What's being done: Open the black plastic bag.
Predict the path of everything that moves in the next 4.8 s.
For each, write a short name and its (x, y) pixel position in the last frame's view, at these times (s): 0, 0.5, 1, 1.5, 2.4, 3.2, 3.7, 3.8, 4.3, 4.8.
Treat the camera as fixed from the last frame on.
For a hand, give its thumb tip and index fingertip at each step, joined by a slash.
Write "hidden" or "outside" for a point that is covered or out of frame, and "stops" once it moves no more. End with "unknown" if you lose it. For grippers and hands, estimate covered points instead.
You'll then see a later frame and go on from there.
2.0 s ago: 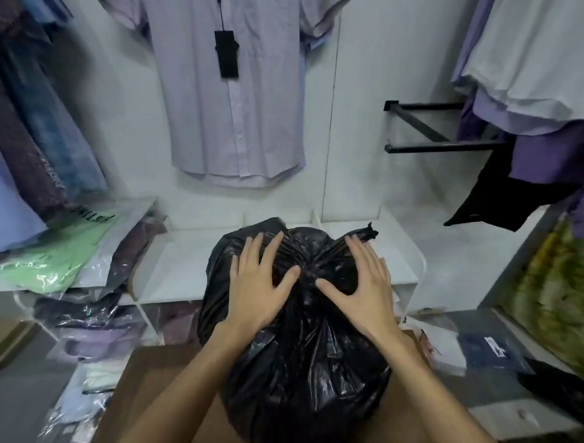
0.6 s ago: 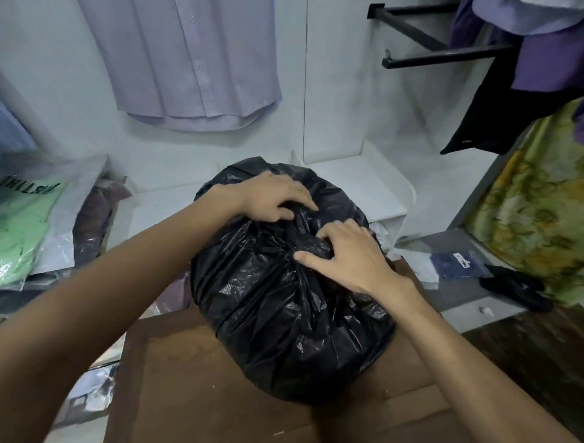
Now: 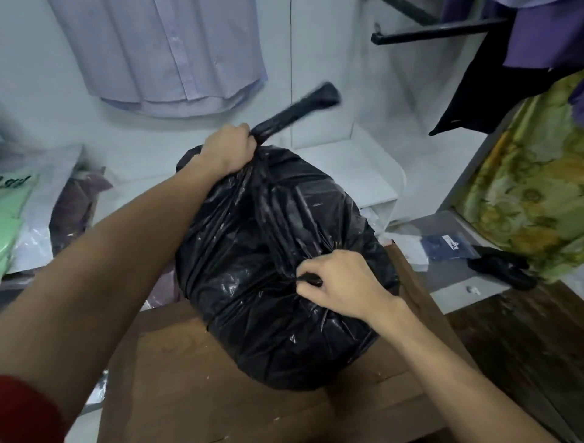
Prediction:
black plastic bag: (283, 267) (301, 263) (294, 263) (296, 248) (280, 240) (316, 274) (342, 342) (329, 345) (300, 366) (301, 343)
left hand: (247, 137)/(236, 142) (273, 172)/(275, 163) (195, 213)/(178, 198) (197, 131)/(198, 106) (117, 213)/(146, 181) (197, 244)/(221, 185) (298, 271)/(305, 248) (273, 265)/(288, 257) (273, 313)/(301, 310) (263, 307)/(287, 261)
right hand: (297, 280)/(294, 276) (324, 241)/(321, 234) (338, 271)/(325, 233) (255, 170)/(264, 126) (298, 175)/(302, 156) (355, 205)/(353, 223) (378, 271)/(353, 262) (387, 284)/(376, 276) (416, 245)/(405, 240) (370, 300)/(374, 259)

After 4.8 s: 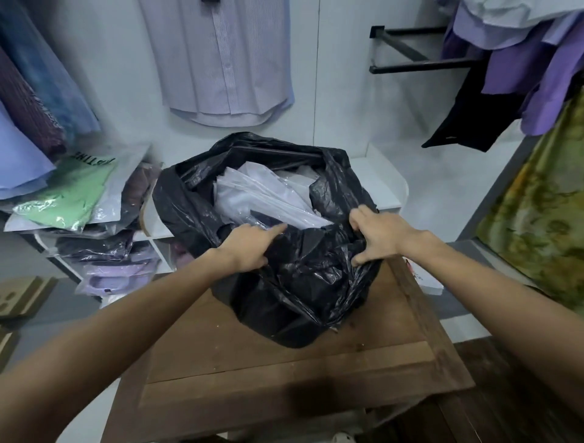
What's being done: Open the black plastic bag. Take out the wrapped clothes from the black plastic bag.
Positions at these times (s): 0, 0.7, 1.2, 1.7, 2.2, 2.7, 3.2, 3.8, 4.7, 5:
black plastic bag: (278, 239) (282, 232) (285, 223) (273, 220) (302, 238) stops
wrapped white Aristino shirt: hidden (261, 267) (261, 267) (225, 254) (290, 224) (300, 217) (281, 154) (284, 127) (277, 120) (255, 117)
left hand: (265, 256)/(287, 224) (270, 249)/(281, 253) (201, 257)/(206, 233) (198, 245)/(188, 246) (239, 230)/(236, 241) (263, 207)/(261, 206) (244, 127)/(247, 123) (256, 152)/(248, 131) (229, 63)/(221, 59) (260, 72)/(260, 58)
right hand: (349, 260)/(356, 230) (318, 255)/(332, 251) (285, 251)/(284, 253) (243, 264)/(250, 261) (325, 229)/(326, 224) (335, 216)/(331, 201) (321, 148)/(324, 138) (278, 80)/(284, 73) (361, 166)/(356, 161) (346, 128)/(340, 135)

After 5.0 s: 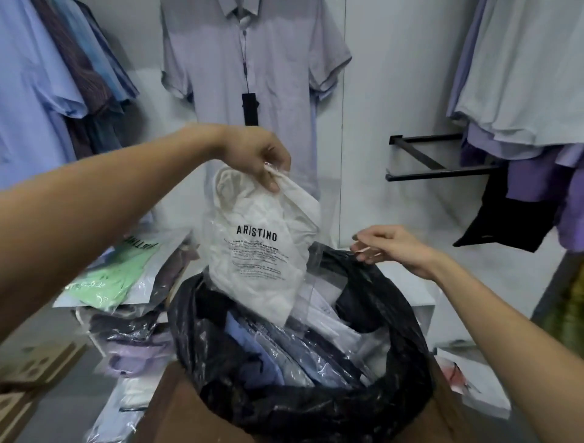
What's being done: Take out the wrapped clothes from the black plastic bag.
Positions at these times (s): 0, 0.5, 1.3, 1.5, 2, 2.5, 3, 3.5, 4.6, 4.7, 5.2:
wrapped white Aristino shirt: (263, 242) (288, 290) (197, 265) (145, 286) outside outside outside stops
wrapped light blue Aristino polo: (251, 352) (251, 352) (251, 352) (251, 352) (251, 352) (251, 352) (251, 352) (251, 352) (257, 300) (262, 295) (297, 289)
left hand: (275, 196)/(276, 185) (278, 191)/(291, 200) (165, 188)/(151, 150) (52, 193)/(82, 191) outside/(98, 431) outside (139, 352)/(135, 328) (239, 288)/(244, 275) (251, 261)/(244, 264) (253, 254)/(243, 241) (271, 219)/(319, 236)
right hand: (357, 240)/(353, 242) (308, 240)/(309, 202) (249, 250)/(243, 229) (205, 249)/(206, 231) (160, 411)/(184, 353) outside/(212, 419) (145, 376)/(137, 349) (261, 281)/(253, 269) (301, 286)/(301, 279) (305, 271)/(307, 265) (317, 257)/(316, 221)

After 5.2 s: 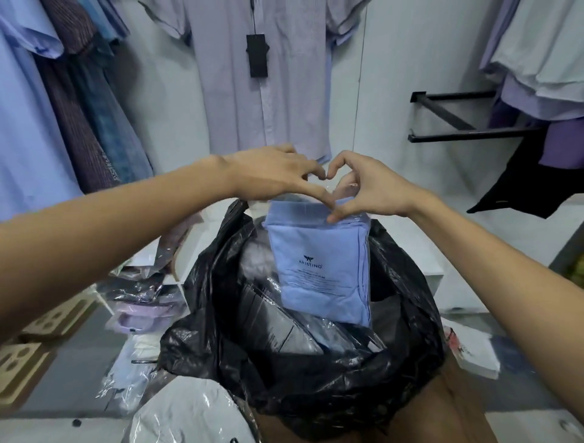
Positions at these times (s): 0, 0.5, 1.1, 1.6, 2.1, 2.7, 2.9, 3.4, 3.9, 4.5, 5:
wrapped light blue Aristino polo: (321, 258) (331, 242) (309, 190) (199, 216) (119, 387) outside outside outside stops
wrapped gray striped polo: (278, 329) (278, 329) (278, 329) (278, 329) (278, 329) (278, 329) (278, 329) (278, 329) (289, 337) (289, 303) (298, 267)
left hand: (285, 179)/(338, 200) (331, 189)/(321, 187) (294, 121)/(276, 131) (164, 199)/(162, 191) (71, 370)/(66, 360) outside/(141, 437) (156, 438)/(126, 430) (164, 311)/(156, 291) (295, 338)/(312, 328) (285, 252)/(277, 254) (237, 199)/(243, 208)
right hand: (333, 223)/(333, 183) (341, 181)/(347, 149) (335, 182)/(336, 176) (233, 193)/(241, 192) (166, 348)/(170, 309) (226, 422)/(209, 371) (204, 423)/(189, 382) (192, 329)/(184, 297) (319, 334)/(313, 323) (304, 320)/(312, 285) (328, 226)/(333, 197)

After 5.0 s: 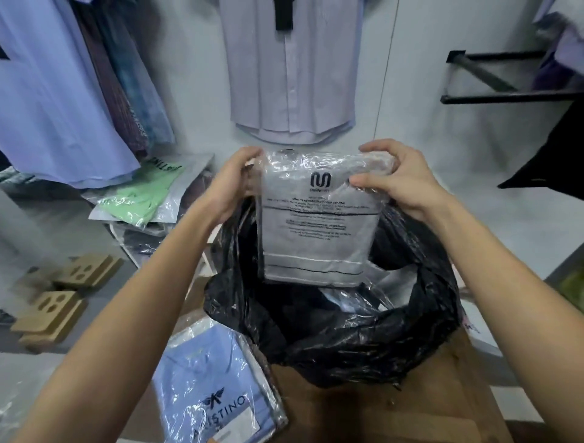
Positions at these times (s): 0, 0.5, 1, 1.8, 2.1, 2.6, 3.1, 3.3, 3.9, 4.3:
wrapped gray striped polo: (319, 219) (317, 244) (306, 177) (170, 320) (200, 385) (198, 393) (238, 379) stops
wrapped navy shirt with STYLE tag: hidden hidden (286, 284) (286, 284) (286, 284) (286, 284) (286, 284) (286, 284) (321, 270) (309, 230)
left hand: (261, 153)/(267, 161) (313, 185)/(315, 181) (289, 116)/(261, 123) (163, 316)/(144, 304) (193, 381)/(160, 370) (181, 359)/(152, 329) (259, 263)/(262, 229) (319, 277)/(336, 265) (324, 223)/(315, 221) (275, 170)/(263, 176)
right hand: (351, 183)/(358, 154) (323, 167)/(328, 137) (326, 196)/(325, 170) (196, 317)/(220, 255) (224, 381)/(225, 339) (201, 363)/(189, 330) (281, 269)/(280, 234) (341, 272)/(344, 239) (356, 267)/(358, 255) (348, 239)/(351, 219)

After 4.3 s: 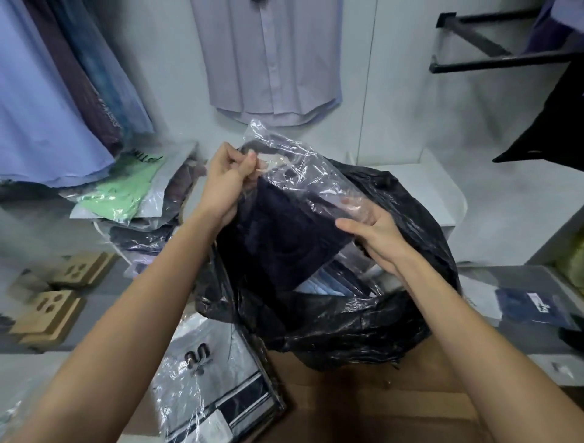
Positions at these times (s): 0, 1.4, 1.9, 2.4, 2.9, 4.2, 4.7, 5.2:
wrapped navy shirt with STYLE tag: (292, 219) (303, 153) (318, 162) (283, 144) (191, 250) (208, 375) (212, 383) (212, 383)
wrapped pale blue and dark garment: (324, 283) (324, 283) (324, 283) (324, 283) (324, 283) (324, 283) (281, 285) (292, 295)
left hand: (253, 156)/(240, 164) (327, 175)/(318, 134) (272, 131)/(278, 131) (265, 104)/(260, 87) (125, 228)/(126, 226) (194, 307)/(189, 297) (274, 293)/(282, 259) (292, 301)/(296, 280)
right hand: (334, 226)/(338, 204) (274, 143)/(291, 125) (345, 105)/(341, 102) (306, 156)/(306, 146) (220, 230)/(221, 196) (235, 297)/(234, 287) (292, 295)/(296, 261) (308, 303)/(308, 285)

